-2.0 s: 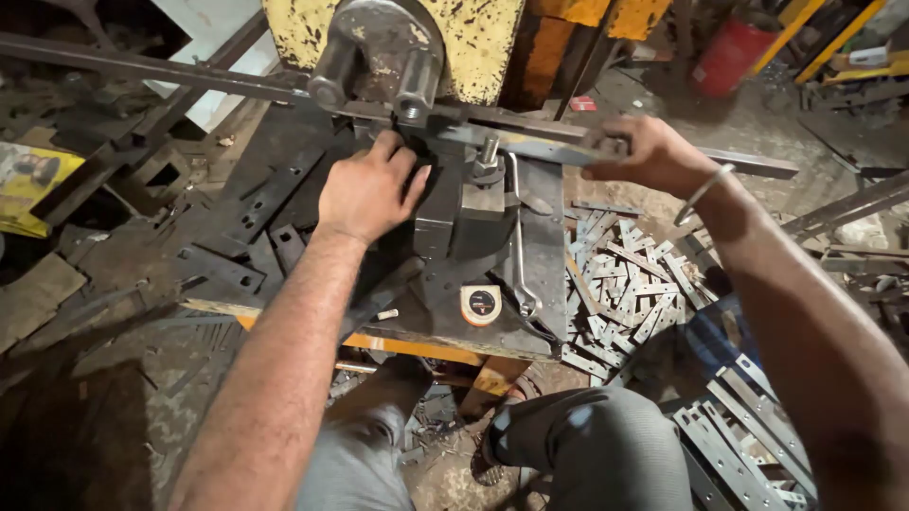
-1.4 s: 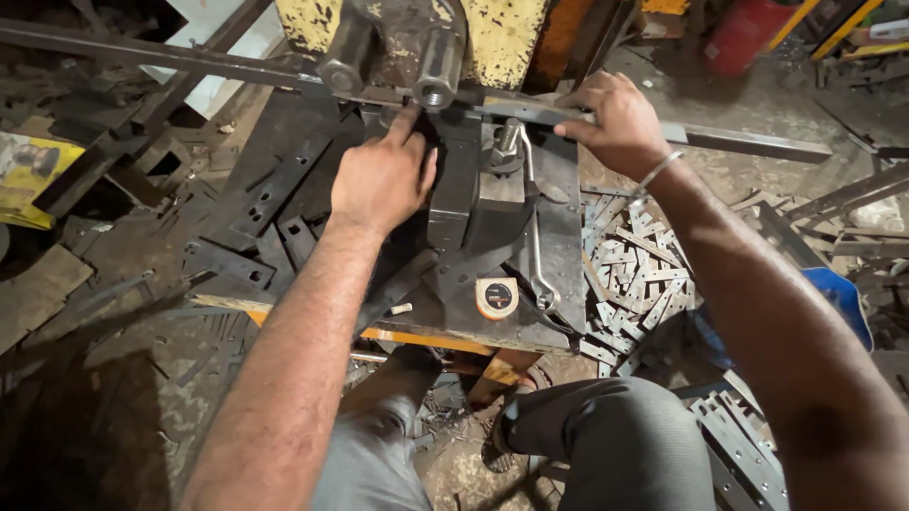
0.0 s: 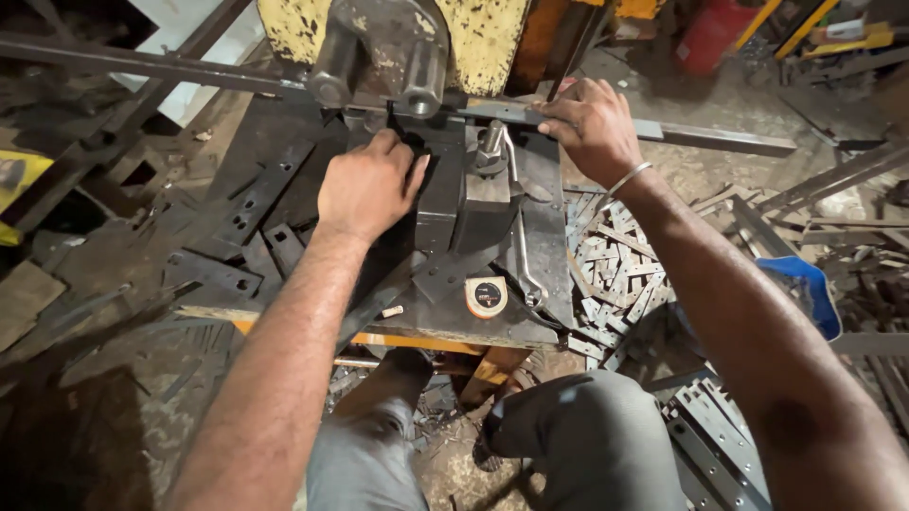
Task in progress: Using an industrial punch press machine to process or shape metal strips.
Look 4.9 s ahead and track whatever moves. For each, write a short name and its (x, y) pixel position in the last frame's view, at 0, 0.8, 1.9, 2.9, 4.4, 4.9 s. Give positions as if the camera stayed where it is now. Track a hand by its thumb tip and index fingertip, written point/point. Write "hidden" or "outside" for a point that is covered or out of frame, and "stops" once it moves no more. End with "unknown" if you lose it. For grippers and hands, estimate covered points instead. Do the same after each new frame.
flat metal strip with punched holes: (490, 112) (504, 108) (743, 411) (576, 386) (509, 106) (500, 108)
left hand: (427, 162)/(399, 166) (432, 156)/(404, 165) (447, 269)/(445, 274) (522, 428)/(514, 377) (427, 152)/(413, 144) (425, 153)/(399, 146)
right hand: (542, 128)/(541, 108) (549, 133)/(552, 101) (781, 464)/(816, 451) (577, 377)/(525, 358) (551, 131)/(566, 104) (544, 136)/(554, 104)

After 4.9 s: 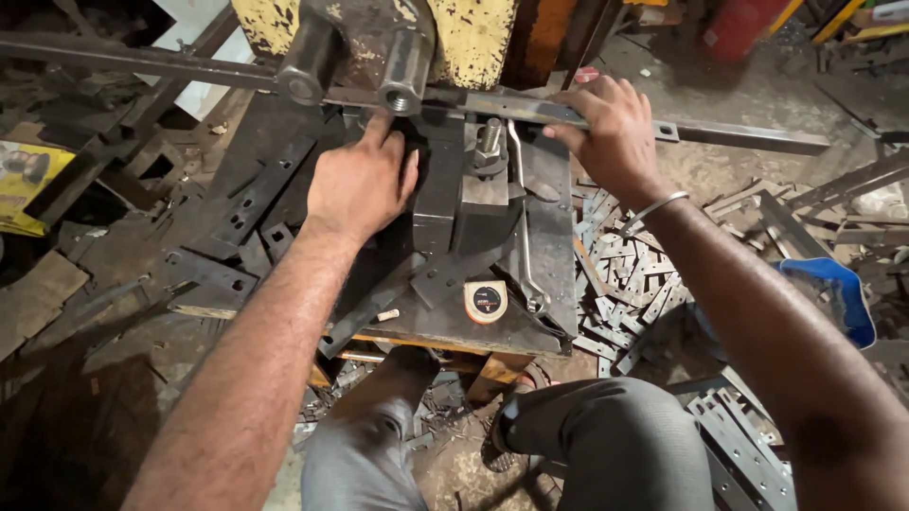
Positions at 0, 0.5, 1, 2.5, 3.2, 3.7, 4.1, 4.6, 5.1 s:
flat metal strip with punched holes: (497, 106) (499, 109) (493, 107) (572, 149) (504, 105) (486, 107) stops
right hand: (545, 136)/(555, 102) (546, 130)/(553, 110) (542, 124)/(552, 104) (600, 187)/(595, 152) (549, 131)/(553, 99) (533, 132)/(545, 97) (533, 129)/(542, 105) stops

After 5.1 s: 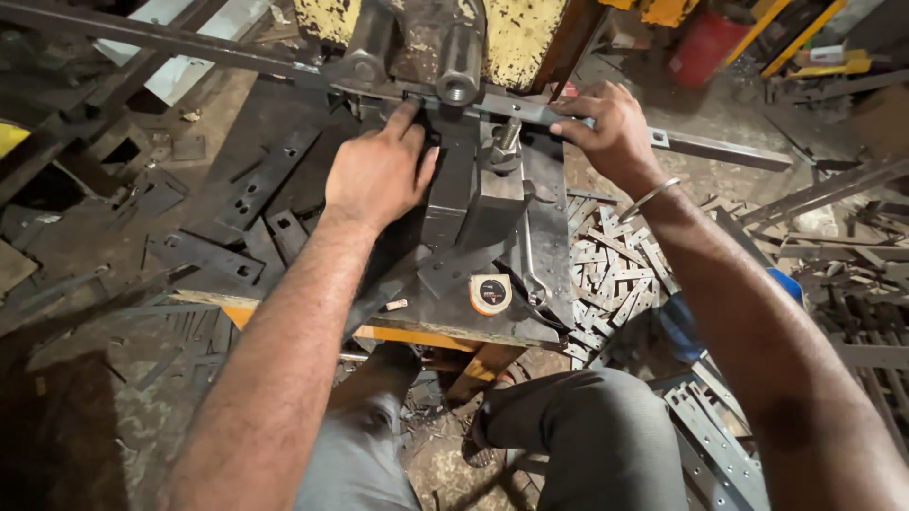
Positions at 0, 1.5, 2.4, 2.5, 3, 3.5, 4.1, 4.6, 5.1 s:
flat metal strip with punched holes: (506, 108) (500, 107) (630, 188) (670, 248) (706, 425) (752, 431) (704, 476) (717, 462) (717, 462)
flat metal strip with punched holes: hidden hidden hidden hidden (806, 444) (806, 444) (806, 444) (806, 444) (775, 418)
left hand: (436, 154)/(411, 143) (436, 150)/(408, 152) (428, 153)/(394, 160) (419, 156)/(382, 162) (629, 370)/(632, 355) (699, 401)/(694, 387) (472, 337)/(472, 331) (462, 332)/(463, 329) unknown
right hand: (554, 129)/(560, 110) (548, 125)/(558, 105) (682, 221)/(694, 209) (731, 297)/(747, 286) outside (799, 509)/(793, 487) outside/(756, 499) (773, 476)/(799, 460) (763, 425)/(769, 417)

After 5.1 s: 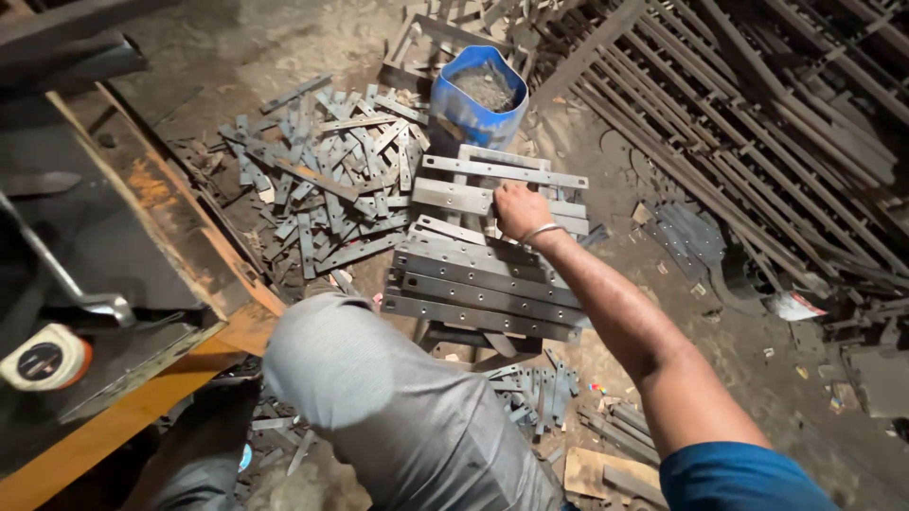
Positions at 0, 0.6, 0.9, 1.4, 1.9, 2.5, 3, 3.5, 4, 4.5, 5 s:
flat metal strip with punched holes: (500, 200) (258, 277) (60, 314) outside outside outside outside outside outside outside outside
right hand: (501, 210)/(501, 200) (316, 284)/(301, 245) (159, 306)/(110, 260) outside outside outside outside outside outside outside outside

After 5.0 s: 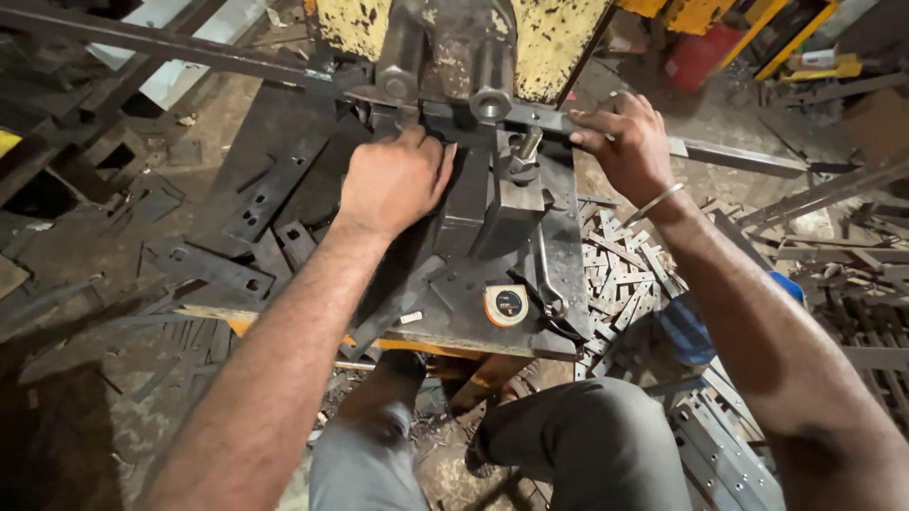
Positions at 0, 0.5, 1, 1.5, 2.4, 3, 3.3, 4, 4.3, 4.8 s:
flat metal strip with punched holes: (520, 115) (523, 116) (526, 121) (615, 165) (533, 125) (520, 119) stops
right hand: (569, 141)/(575, 118) (568, 139)/(575, 116) (594, 153)/(591, 118) (643, 187)/(640, 171) (580, 161)/(585, 133) (565, 154)/(583, 125) (570, 148)/(573, 123) (568, 152)/(574, 125) (570, 150)/(573, 124) (569, 145)/(573, 120)

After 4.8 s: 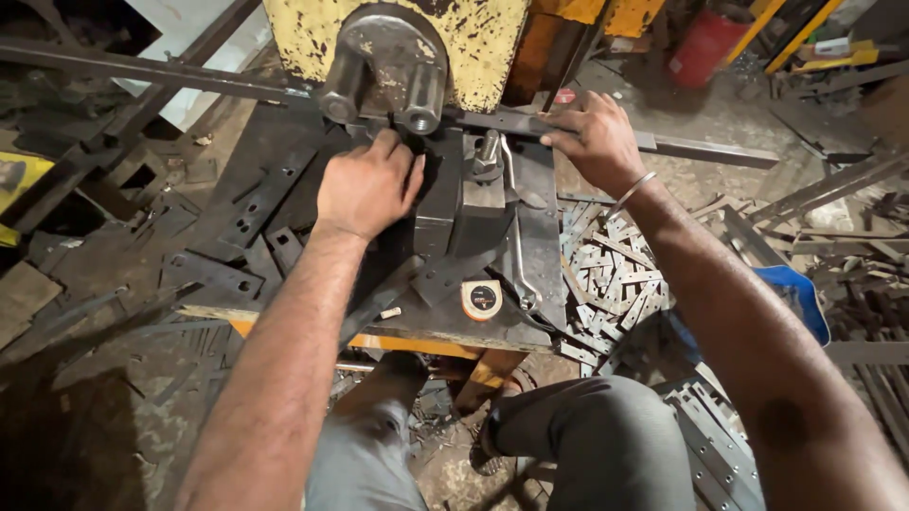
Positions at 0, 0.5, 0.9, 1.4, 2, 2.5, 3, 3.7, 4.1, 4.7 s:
flat metal strip with punched holes: (493, 122) (508, 119) (613, 174) (735, 422) (558, 444) (434, 436) (473, 424) (531, 426) (476, 444) (534, 398)
left hand: (423, 159)/(399, 165) (426, 160)/(398, 169) (420, 162)/(390, 174) (501, 336)/(504, 329) (527, 440)/(545, 434) (435, 412)/(451, 398) (480, 401)/(486, 407) (551, 406)/(545, 405) (589, 456)/(565, 427) (588, 469)/(563, 414)
right hand: (543, 142)/(546, 118) (567, 145)/(579, 115) (660, 204)/(678, 188) (772, 486)/(811, 478) (694, 498)/(760, 478) (674, 506)/(705, 468) outside/(649, 494) outside/(651, 501) (593, 491)/(605, 442) (617, 446)/(625, 406)

